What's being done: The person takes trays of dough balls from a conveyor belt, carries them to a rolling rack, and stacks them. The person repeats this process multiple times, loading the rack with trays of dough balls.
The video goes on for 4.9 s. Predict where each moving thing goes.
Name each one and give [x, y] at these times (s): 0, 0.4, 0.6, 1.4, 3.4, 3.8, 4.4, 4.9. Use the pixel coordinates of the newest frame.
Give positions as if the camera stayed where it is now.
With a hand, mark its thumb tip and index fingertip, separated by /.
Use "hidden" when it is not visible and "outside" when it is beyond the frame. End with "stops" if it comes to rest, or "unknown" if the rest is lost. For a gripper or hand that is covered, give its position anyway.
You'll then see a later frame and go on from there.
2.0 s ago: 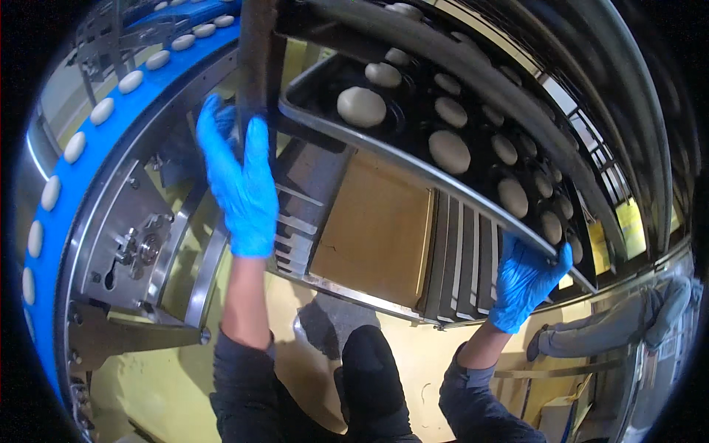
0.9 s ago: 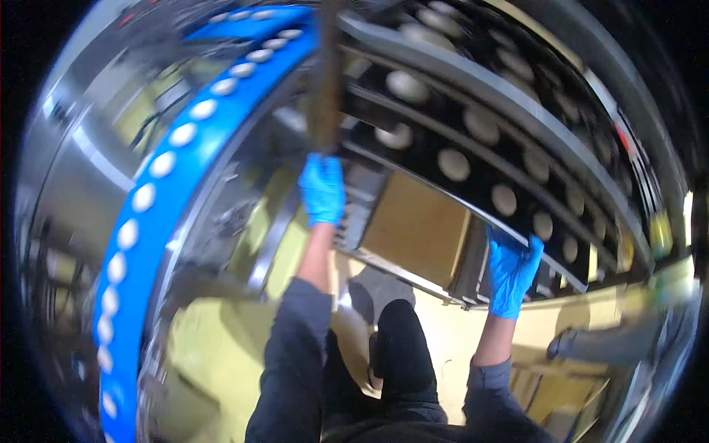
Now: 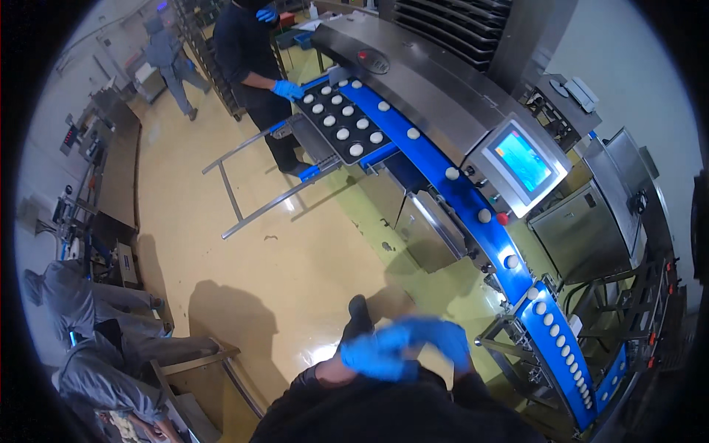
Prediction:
black baking tray of dough balls: [343, 117] [343, 117] [343, 117] [343, 117] [294, 143] [302, 148] [294, 168] [379, 336]
left hand: [425, 358]/[447, 352] [256, 291]/[301, 304] [316, 197]/[331, 207] [297, 225]/[297, 231] [250, 163]/[254, 167] [264, 153]/[269, 152] [237, 184]/[242, 183] [342, 270]/[342, 270]
right hand: [441, 323]/[436, 322] [373, 260]/[372, 263] [364, 240]/[364, 245] [388, 238]/[390, 240] [336, 187]/[335, 192] [340, 187]/[334, 189] [355, 232]/[347, 237] [340, 417]/[329, 410]

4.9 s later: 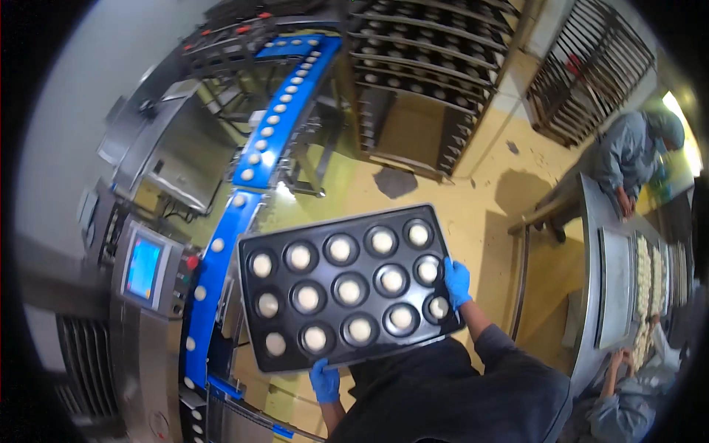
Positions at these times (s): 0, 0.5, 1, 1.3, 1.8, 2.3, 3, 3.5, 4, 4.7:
black baking tray of dough balls: [349, 290] [397, 167] [411, 123] [409, 113] [387, 98] [394, 88] [415, 60] [428, 105] hidden hidden
left hand: [321, 357]/[321, 357] [355, 198]/[357, 194] [378, 147]/[378, 146] [392, 135]/[392, 134] [363, 123]/[365, 120] [345, 106]/[349, 112] [346, 110]/[347, 113] [366, 171]/[368, 180] [355, 243]/[363, 245] outside
right hand: [446, 258]/[449, 269] [472, 179]/[472, 190] [477, 140]/[477, 145] [424, 135]/[417, 143] [422, 123]/[421, 117] [429, 96]/[430, 92] [443, 70]/[440, 68] [418, 163]/[416, 165] [386, 209]/[386, 214] [327, 298]/[331, 299]

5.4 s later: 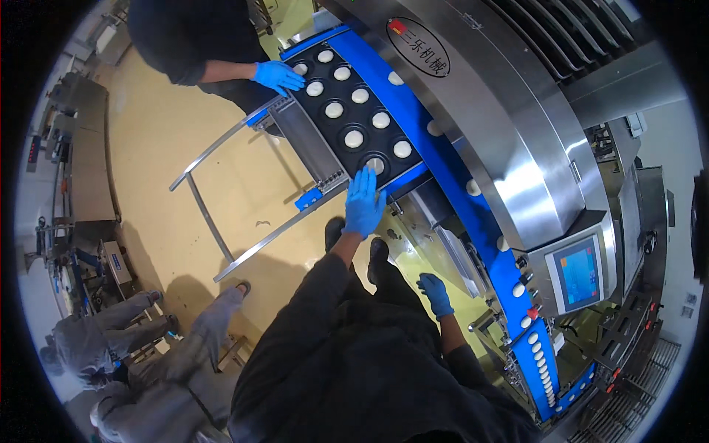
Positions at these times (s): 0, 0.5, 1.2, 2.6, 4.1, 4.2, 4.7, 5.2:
black baking tray of dough balls: [354, 102] [354, 102] [354, 102] [354, 102] [301, 138] [297, 139] stops
left hand: [385, 192]/[373, 170] [380, 173]/[371, 145] [313, 203]/[298, 185] [302, 159]/[302, 162] [267, 192]/[268, 195] [265, 193]/[266, 197] [256, 178]/[261, 180] [246, 152]/[257, 149]
right hand: [423, 278]/[420, 277] [406, 274]/[402, 274] [380, 169]/[395, 153] [397, 233]/[397, 231] [340, 151]/[354, 129] [335, 153]/[349, 131] [357, 211]/[366, 205] [362, 206]/[358, 202]

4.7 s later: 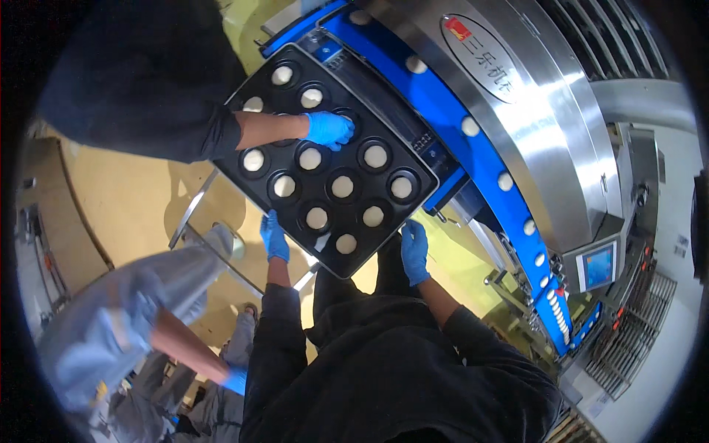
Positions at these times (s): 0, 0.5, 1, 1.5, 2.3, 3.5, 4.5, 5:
black baking tray of dough balls: [314, 159] [309, 161] [304, 200] [457, 293] [480, 367] [491, 379] [502, 377] [504, 380]
left hand: [270, 211]/[274, 209] [246, 182]/[256, 173] [244, 246]/[250, 234] [342, 313]/[345, 298] [495, 339]/[495, 340] [498, 364]/[499, 363] [505, 371]/[508, 371] [507, 377]/[507, 376]
right hand: [400, 228]/[405, 217] [397, 214]/[390, 209] [420, 228]/[409, 235] [508, 346]/[499, 340] [430, 403]/[425, 397] [465, 409]/[463, 409] [468, 403]/[471, 404] [479, 398]/[483, 397]

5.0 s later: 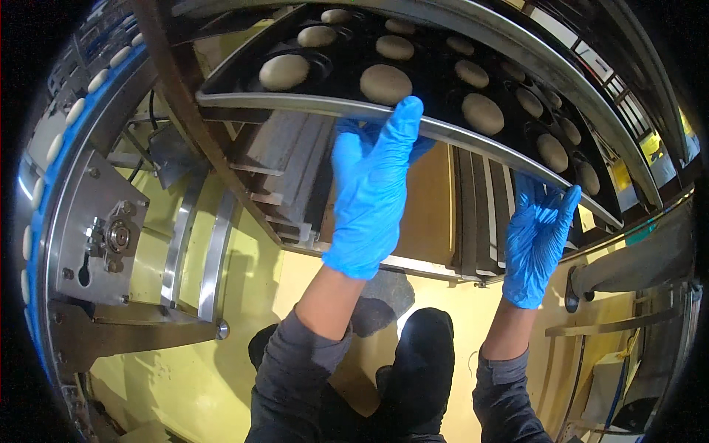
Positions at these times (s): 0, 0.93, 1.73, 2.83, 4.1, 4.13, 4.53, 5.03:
black baking tray of dough balls: [427, 83] [470, 113] stops
right hand: [578, 199]/[565, 173] [487, 438]/[495, 436] outside unknown

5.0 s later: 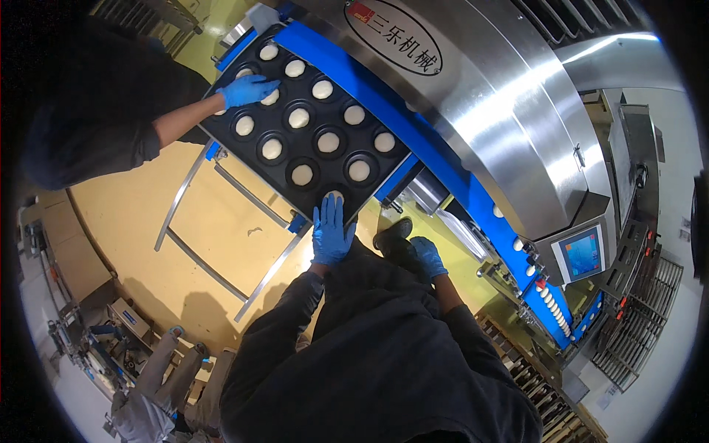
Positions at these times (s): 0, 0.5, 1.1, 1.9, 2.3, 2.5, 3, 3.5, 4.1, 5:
black baking tray of dough balls: [299, 120] [299, 120] [299, 120] [299, 120] [235, 162] [221, 169] [425, 406] [459, 435] [509, 419] [488, 368]
left hand: [356, 224]/[340, 197] [395, 172]/[380, 146] [348, 153]/[320, 136] [238, 245]/[234, 246] [223, 191]/[229, 185] [220, 196]/[223, 186] [240, 280]/[249, 277] [355, 330]/[361, 328] [470, 352]/[472, 350] [479, 356]/[482, 352]
right hand: [410, 249]/[409, 243] [418, 250]/[416, 246] [419, 239]/[414, 240] [360, 232]/[355, 233] [344, 225]/[347, 220] [340, 225]/[346, 212] [390, 313]/[393, 304] [392, 390]/[397, 387] [420, 397]/[422, 398] [450, 386]/[451, 382]

